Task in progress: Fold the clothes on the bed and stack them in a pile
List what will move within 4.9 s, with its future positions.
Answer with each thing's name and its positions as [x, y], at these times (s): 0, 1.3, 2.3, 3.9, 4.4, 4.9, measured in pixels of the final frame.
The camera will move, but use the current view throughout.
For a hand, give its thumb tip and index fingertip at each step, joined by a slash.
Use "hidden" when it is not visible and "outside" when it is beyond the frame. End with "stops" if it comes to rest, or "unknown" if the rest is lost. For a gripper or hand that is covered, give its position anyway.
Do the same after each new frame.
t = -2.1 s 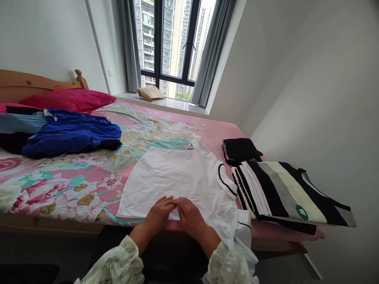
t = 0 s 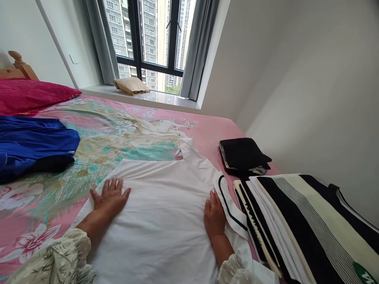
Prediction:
white long-sleeved shirt with black trim: [165, 217] [168, 209] [163, 220] [163, 235] [160, 246] [157, 239]
left hand: [133, 188]/[130, 179] [153, 168]/[153, 164] [113, 211]/[114, 194] unknown
right hand: [208, 200]/[210, 191] [204, 200]/[209, 190] [204, 204]/[210, 193] outside outside [269, 267]/[259, 264]

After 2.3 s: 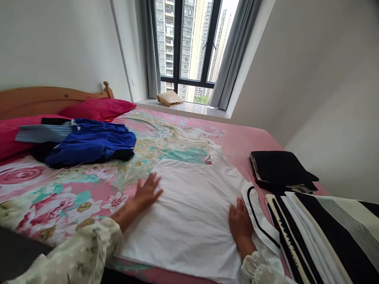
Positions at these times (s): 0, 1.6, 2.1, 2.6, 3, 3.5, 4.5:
white long-sleeved shirt with black trim: [192, 213] [198, 218] [197, 224] [194, 219] [186, 207] [187, 205] [191, 212]
right hand: [233, 206]/[238, 198] outside outside outside/[293, 280] [246, 253]/[252, 238] [266, 265]/[276, 251] [299, 283]/outside

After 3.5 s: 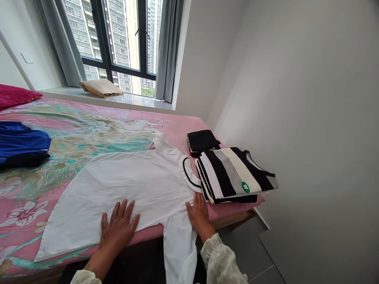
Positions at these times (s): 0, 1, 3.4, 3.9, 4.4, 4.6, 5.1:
white long-sleeved shirt with black trim: [127, 189] [128, 191] [131, 193] [127, 184] [124, 180] [124, 179] [135, 171]
left hand: [135, 215]/[132, 202] [131, 221]/[126, 205] [45, 258]/[59, 244] unknown
right hand: [188, 203]/[195, 193] [204, 203]/[202, 207] [189, 170]/[184, 169] [202, 205]/[200, 196] [199, 202]/[196, 191] [199, 201]/[196, 191] [198, 191]/[196, 191]

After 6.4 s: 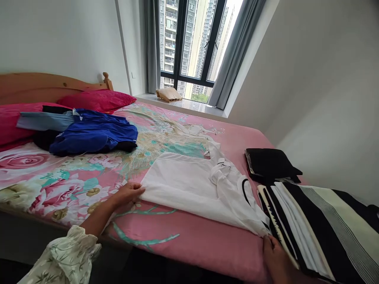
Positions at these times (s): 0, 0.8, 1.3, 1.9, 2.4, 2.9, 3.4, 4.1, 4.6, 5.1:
white long-sleeved shirt with black trim: [198, 188] [197, 186] [199, 186] [193, 181] [197, 183] [195, 184] [197, 183] [196, 178] [200, 184] [195, 185]
left hand: [149, 191]/[143, 195] [149, 189]/[145, 188] [170, 188]/[165, 184] [217, 184]/[213, 180] [245, 226]/[248, 227] [245, 226]/[248, 226] [242, 222]/[245, 212] [207, 198]/[199, 197] [178, 192]/[169, 191] [153, 185]/[144, 192]
right hand: [266, 237]/[264, 237] [269, 232]/[265, 232] [272, 233]/[266, 231] [272, 231]/[266, 229] [268, 226]/[261, 225] [279, 209]/[278, 214] [258, 228]/[250, 220] [264, 217]/[260, 216] [267, 220]/[262, 216] [264, 220]/[261, 217]

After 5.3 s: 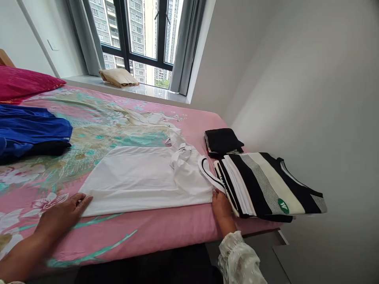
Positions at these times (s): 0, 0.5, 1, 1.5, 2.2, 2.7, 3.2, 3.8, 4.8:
white long-sleeved shirt with black trim: [153, 180] [150, 180] [152, 179] [149, 172] [153, 171] [154, 173] [158, 180] stops
left hand: [91, 198]/[86, 201] [131, 216]/[144, 205] [110, 206]/[112, 197] [182, 160]/[177, 166] [179, 159]/[177, 159] [164, 198]/[169, 188] [73, 206]/[77, 194] [112, 186]/[113, 178] [112, 203]/[106, 199]
right hand: [215, 192]/[214, 191] [174, 218]/[168, 206] [194, 206]/[193, 195] [180, 214]/[176, 201] [185, 209]/[184, 194] [182, 212]/[182, 194] [171, 214]/[166, 200] [172, 217]/[167, 199] [173, 217]/[171, 206]

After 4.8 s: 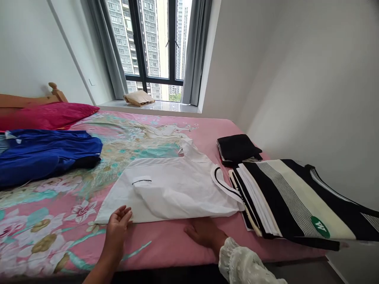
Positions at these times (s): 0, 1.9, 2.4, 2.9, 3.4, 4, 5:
white long-sleeved shirt with black trim: [175, 189] [175, 205] [175, 206] [174, 193] [175, 192] [170, 191] [174, 188]
left hand: [132, 211]/[127, 207] outside [100, 271]/[101, 276] [121, 190]/[123, 187] [112, 221]/[126, 208] [157, 202]/[161, 193] [187, 180]/[186, 184]

